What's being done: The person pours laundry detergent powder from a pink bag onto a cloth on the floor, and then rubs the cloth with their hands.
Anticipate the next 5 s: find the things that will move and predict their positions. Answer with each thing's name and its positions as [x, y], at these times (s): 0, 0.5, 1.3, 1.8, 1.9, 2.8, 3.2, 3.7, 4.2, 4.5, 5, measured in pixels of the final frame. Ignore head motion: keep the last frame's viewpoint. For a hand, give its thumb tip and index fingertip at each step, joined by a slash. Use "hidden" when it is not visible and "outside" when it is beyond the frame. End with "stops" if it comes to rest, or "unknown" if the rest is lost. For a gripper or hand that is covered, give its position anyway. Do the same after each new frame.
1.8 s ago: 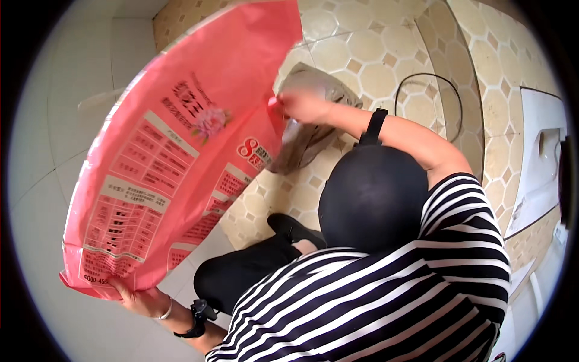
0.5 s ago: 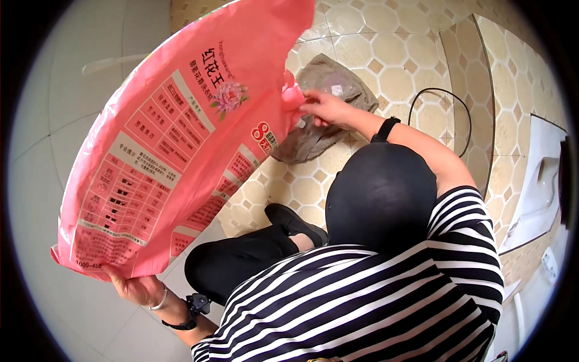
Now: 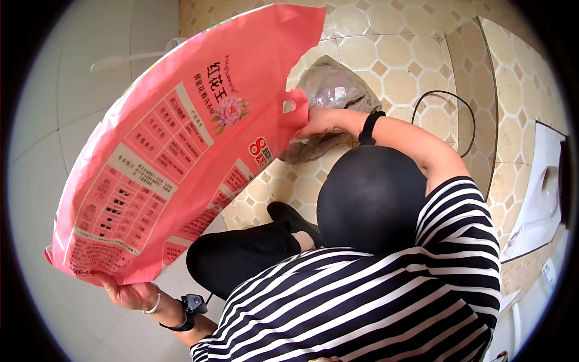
pink detergent bag: [181, 149] [178, 146] [169, 156] [177, 163] [174, 163] [176, 162] [180, 162] [184, 168] [182, 141] [190, 134] [200, 117]
left hand: [98, 278]/[85, 256] [97, 277]/[86, 257] [99, 286]/[82, 266] [94, 287]/[84, 266] [94, 284]/[83, 264] [101, 291]/[86, 271] [102, 289]/[86, 269] [106, 285]/[90, 262] [104, 275]/[89, 256] [102, 269]/[88, 246] [102, 265]/[87, 240]
right hand: [297, 131]/[294, 124] [293, 125]/[286, 114] [293, 119]/[285, 110] [294, 125]/[287, 123] [293, 120]/[284, 118] [277, 107]/[279, 112] [276, 116]/[280, 122] [288, 115]/[286, 115] [298, 95]/[298, 95] [308, 82]/[305, 83] [319, 70]/[315, 69]

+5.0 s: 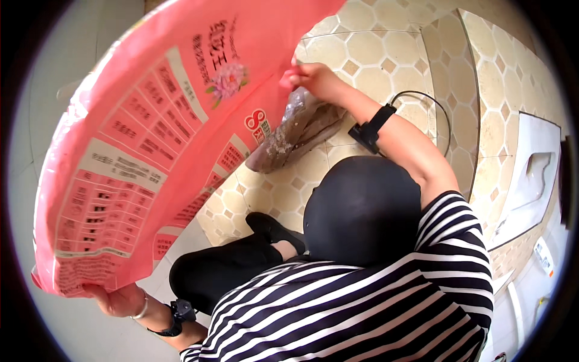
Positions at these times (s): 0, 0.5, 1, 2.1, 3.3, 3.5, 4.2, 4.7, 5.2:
pink detergent bag: [163, 140] [156, 134] [157, 139] [157, 131] [176, 169] [157, 181] [187, 167] stops
small white screw cap: hidden hidden hidden hidden hidden hidden [201, 71] [186, 92] [189, 104]
left hand: [88, 294]/[71, 271] [85, 290]/[67, 266] [75, 305]/[54, 281] [79, 294]/[57, 267] [158, 224]/[161, 217] [154, 220]/[141, 220] [164, 146]/[161, 142] stops
right hand: [287, 78]/[284, 77] [290, 77]/[287, 79] [282, 112]/[286, 113] [280, 86]/[281, 89] [136, 143]/[145, 134] [135, 155]/[145, 144] [183, 57]/[181, 58] [181, 86]/[177, 77] [186, 97]/[183, 93]

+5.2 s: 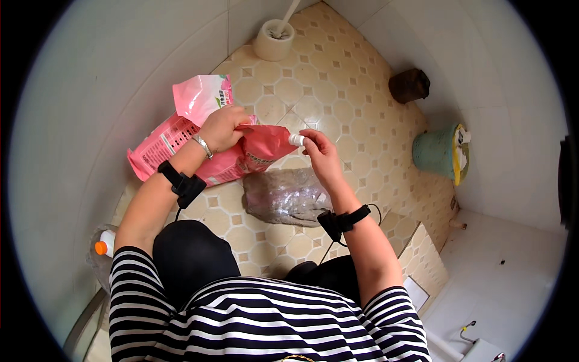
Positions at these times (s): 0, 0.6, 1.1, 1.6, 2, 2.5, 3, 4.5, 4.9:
pink detergent bag: [208, 147] [206, 145] [207, 145] [206, 144] [211, 137] [157, 95] [182, 109] stops
small white screw cap: [299, 140] [299, 141] [300, 141] [299, 138] [307, 133] outside hidden hidden hidden
left hand: [244, 129]/[246, 123] [244, 130]/[247, 125] [244, 132]/[247, 126] [249, 132]/[249, 127] [257, 117]/[258, 113] [113, 28]/[107, 12] [238, 177]/[241, 164] [251, 184]/[250, 178] [250, 183]/[248, 177]
right hand: [305, 137]/[302, 130] [300, 140]/[304, 136] [298, 137]/[305, 135] [296, 137]/[302, 134] [317, 126]/[310, 130] [356, 159]/[353, 162] [322, 164]/[325, 158] [295, 168]/[296, 167] [277, 193]/[284, 184]

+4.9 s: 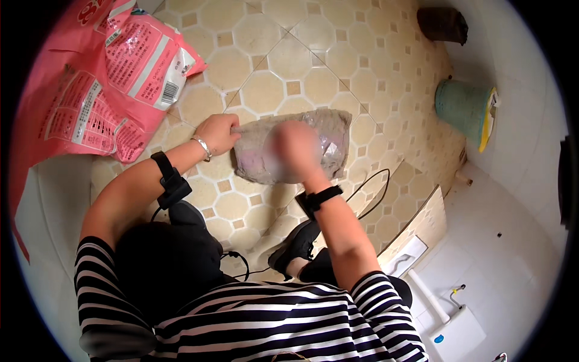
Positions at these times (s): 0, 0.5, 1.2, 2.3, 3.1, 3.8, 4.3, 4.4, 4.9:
gray-brown cloth: [289, 148] [289, 144] [295, 150] [284, 146] [266, 177] [314, 132] [361, 250] [375, 293] hidden
left hand: [236, 135]/[233, 127] [239, 124]/[236, 116] [251, 179]/[256, 172] [263, 163]/[278, 139] [250, 181]/[268, 169] [295, 131]/[307, 110] [352, 280]/[335, 267] [372, 317]/[348, 306] unknown
right hand: [273, 143]/[281, 131] [343, 103]/[346, 100] [320, 169]/[320, 164] [288, 145]/[304, 131] [269, 188]/[280, 167] [340, 117]/[325, 103] [322, 236]/[301, 218] [347, 267]/[317, 250] unknown

